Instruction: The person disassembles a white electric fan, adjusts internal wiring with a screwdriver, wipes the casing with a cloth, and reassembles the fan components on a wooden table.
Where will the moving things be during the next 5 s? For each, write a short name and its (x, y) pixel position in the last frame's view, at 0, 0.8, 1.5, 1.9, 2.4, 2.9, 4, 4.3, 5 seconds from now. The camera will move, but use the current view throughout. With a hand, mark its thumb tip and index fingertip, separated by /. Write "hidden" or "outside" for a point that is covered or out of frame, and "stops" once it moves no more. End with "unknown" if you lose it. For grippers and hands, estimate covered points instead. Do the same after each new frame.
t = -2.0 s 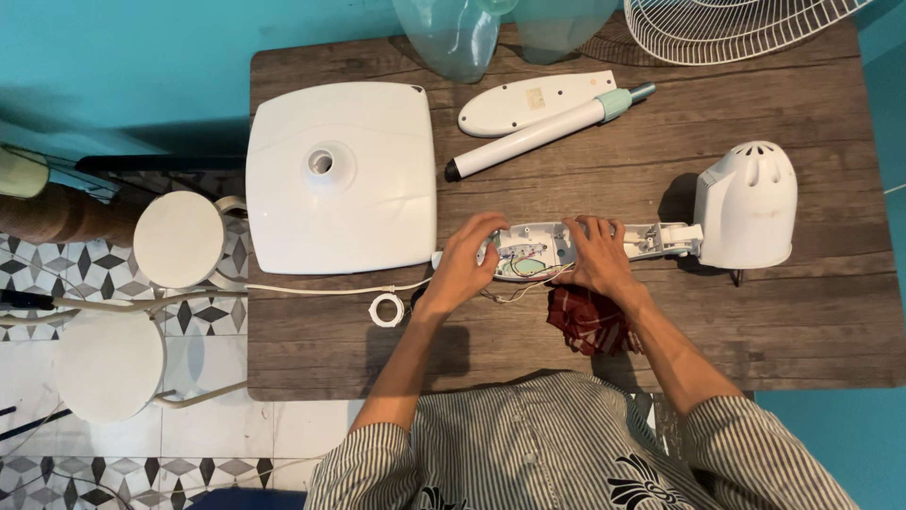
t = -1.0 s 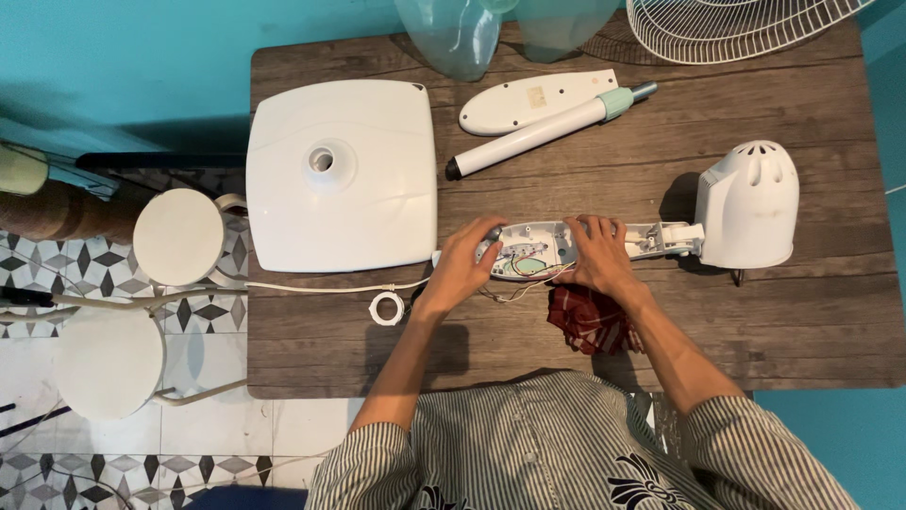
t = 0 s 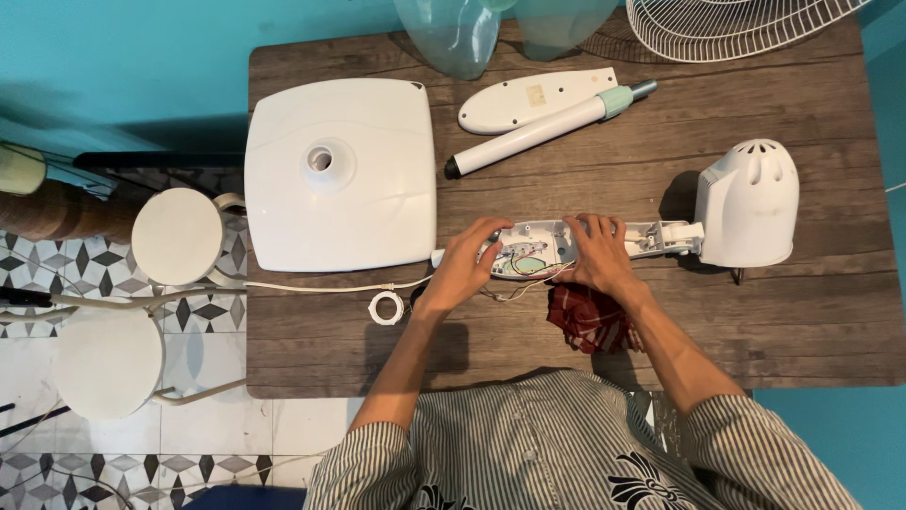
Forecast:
green-handled screwdriver: (491, 238) (492, 238) (493, 238) (490, 235) (473, 229) (474, 310) stops
left hand: (499, 247)/(510, 225) (498, 249)/(510, 224) (507, 250)/(512, 229) (497, 238)/(503, 213) (484, 230)/(483, 198) (507, 316)/(519, 306) (526, 300)/(527, 297) (490, 245)/(498, 233) (496, 247)/(497, 227)

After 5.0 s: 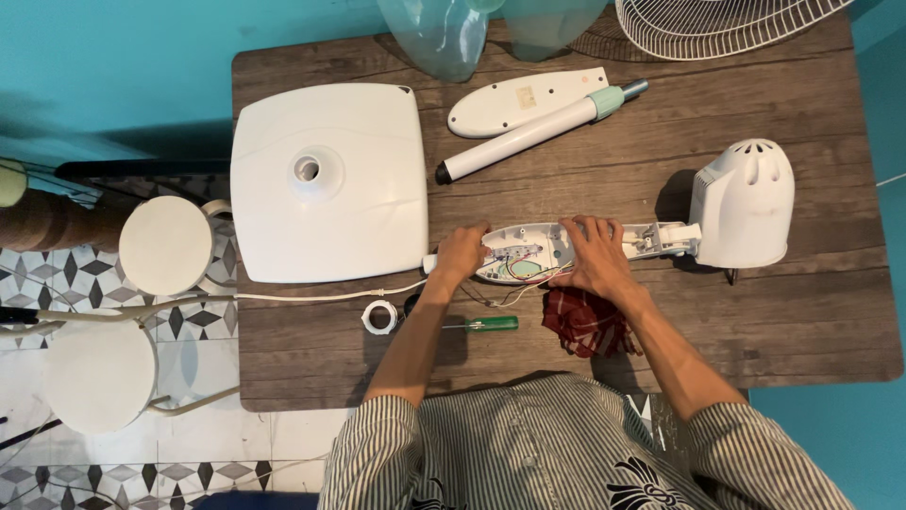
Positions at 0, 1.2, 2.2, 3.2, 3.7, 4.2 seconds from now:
green-handled screwdriver: (471, 324) (471, 324) (469, 326) (497, 269) (468, 228) (469, 227)
left hand: (488, 251)/(488, 231) (490, 252)/(494, 236) (509, 334)/(505, 311) (502, 280)/(510, 249) (480, 230)/(460, 208) (484, 231)/(462, 211)

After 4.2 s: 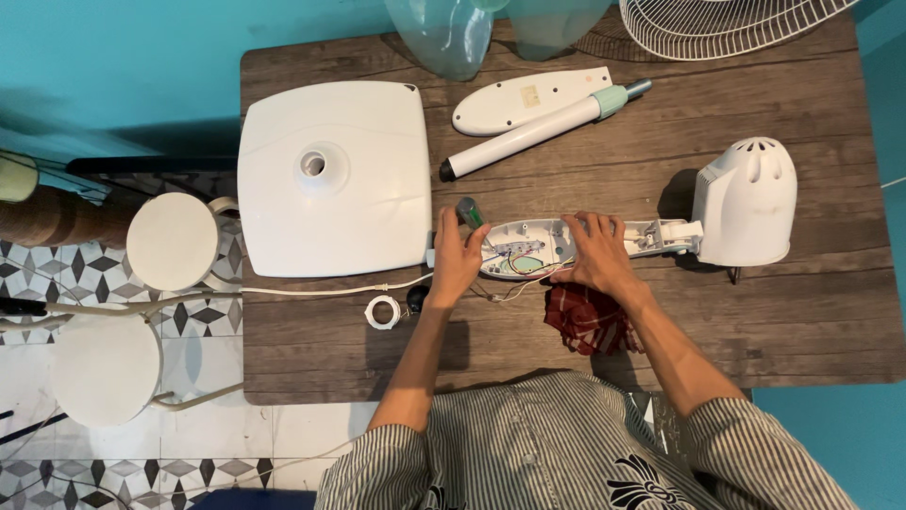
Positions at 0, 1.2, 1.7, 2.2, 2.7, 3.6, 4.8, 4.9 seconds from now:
green-handled screwdriver: (473, 222) (486, 229) stops
left hand: (487, 226)/(465, 207) (498, 233)/(481, 212) (495, 243)/(503, 198) (489, 239)/(499, 202) (497, 236)/(509, 207) (507, 238)/(510, 210) (498, 241)/(499, 206) (497, 237)/(498, 209)

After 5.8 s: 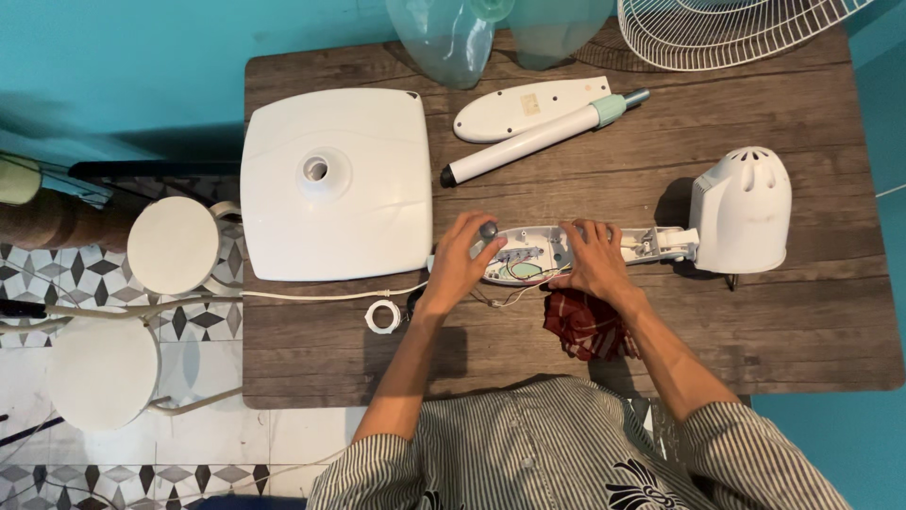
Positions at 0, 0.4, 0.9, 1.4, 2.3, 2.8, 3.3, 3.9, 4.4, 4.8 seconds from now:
left hand: (504, 241)/(495, 220) (489, 238)/(488, 207) (497, 242)/(486, 202) (499, 239)/(489, 215) (495, 239)/(493, 215) (495, 236)/(495, 212) (501, 239)/(488, 205) (498, 237)/(486, 213) stops

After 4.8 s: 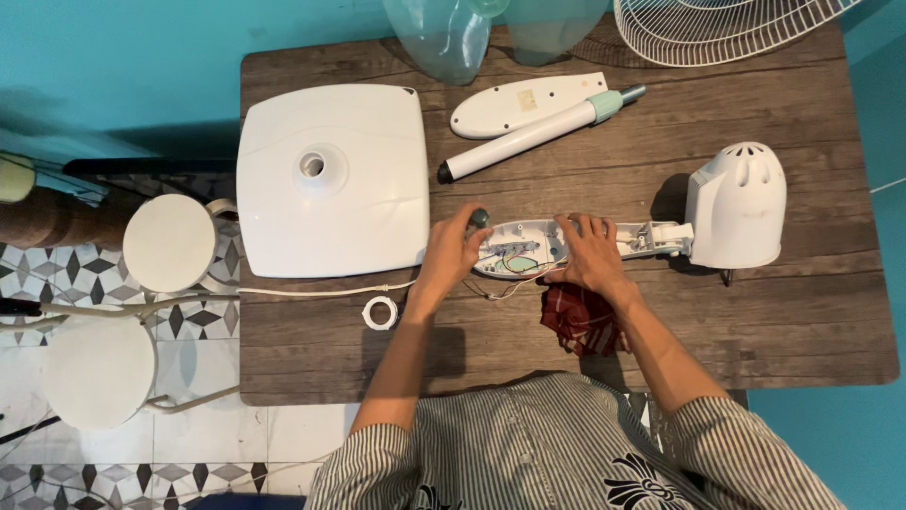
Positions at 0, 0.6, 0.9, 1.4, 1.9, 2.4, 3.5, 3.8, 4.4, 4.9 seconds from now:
left hand: (489, 230)/(485, 212) (493, 227)/(476, 210) (488, 234)/(484, 211) (498, 228)/(483, 207) (489, 230)/(479, 215) (490, 217)/(464, 217) (488, 212)/(460, 198) (484, 224)/(467, 223) (486, 233)/(486, 212) (491, 215)/(466, 216)

